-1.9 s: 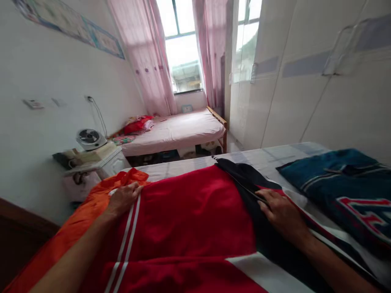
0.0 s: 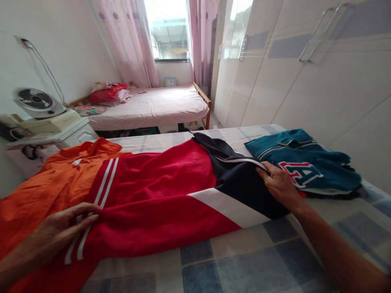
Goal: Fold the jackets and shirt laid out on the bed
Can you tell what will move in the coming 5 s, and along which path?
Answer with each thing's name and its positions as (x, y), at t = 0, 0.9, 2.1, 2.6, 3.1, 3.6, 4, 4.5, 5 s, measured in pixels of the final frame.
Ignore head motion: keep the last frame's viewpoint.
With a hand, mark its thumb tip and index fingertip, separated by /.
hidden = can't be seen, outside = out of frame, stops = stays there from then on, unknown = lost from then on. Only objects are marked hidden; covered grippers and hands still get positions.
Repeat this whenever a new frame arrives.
red, navy and white track jacket: (177, 195) (177, 201) (186, 192) (181, 195) (183, 195) (184, 195) (179, 192) (175, 189) (181, 195)
right hand: (258, 169)/(255, 171) (229, 184)/(228, 188) unknown

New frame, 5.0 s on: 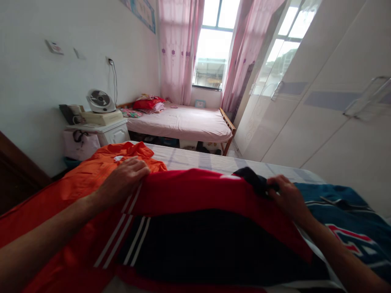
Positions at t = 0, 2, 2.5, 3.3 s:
red, navy and white track jacket: (205, 224) (208, 253) (206, 239) (213, 238)
left hand: (145, 177)/(148, 179) (175, 210)/(176, 196) (184, 225)/(182, 204) (156, 225)/(168, 219)
right hand: (269, 188)/(265, 185) outside (265, 207)/(254, 201) (270, 200)/(267, 194)

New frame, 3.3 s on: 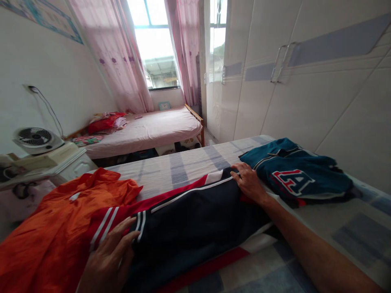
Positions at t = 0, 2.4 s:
red, navy and white track jacket: (192, 228) (136, 258)
left hand: (129, 246)/(140, 234) outside
right hand: (232, 172)/(230, 169) (164, 195)/(171, 183)

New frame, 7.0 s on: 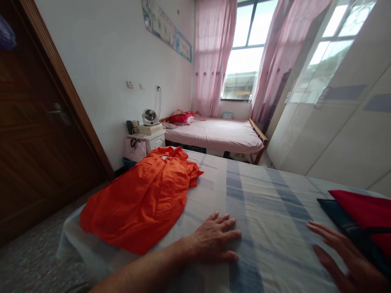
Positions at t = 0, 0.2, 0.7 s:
orange hooded jacket: (144, 195) (144, 195) (152, 198)
left hand: (240, 264)/(243, 236) (208, 218)/(210, 204) (144, 175)/(144, 176)
right hand: (306, 245)/(298, 225) (283, 234)/(277, 223) (283, 237)/(276, 225)

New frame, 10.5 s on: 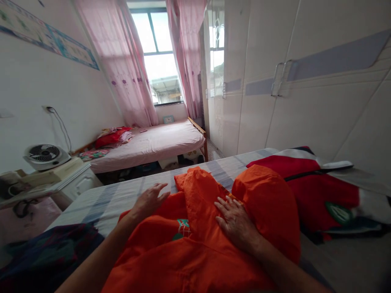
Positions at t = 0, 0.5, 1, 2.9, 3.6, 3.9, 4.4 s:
orange hooded jacket: (202, 240) (201, 225) (198, 250) (199, 236) (200, 246) (200, 243) (198, 249)
left hand: (168, 192)/(168, 185) (197, 169)/(194, 167) (159, 207)/(159, 199) (149, 208)/(150, 201) (120, 255)/(134, 250) (138, 246)/(147, 234) (161, 218)/(166, 202)
right hand: (217, 217)/(214, 204) (218, 217)/(214, 203) (243, 194)/(233, 186) (198, 175)/(204, 178) (229, 209)/(224, 202) (219, 192)/(218, 193) (214, 236)/(206, 239)

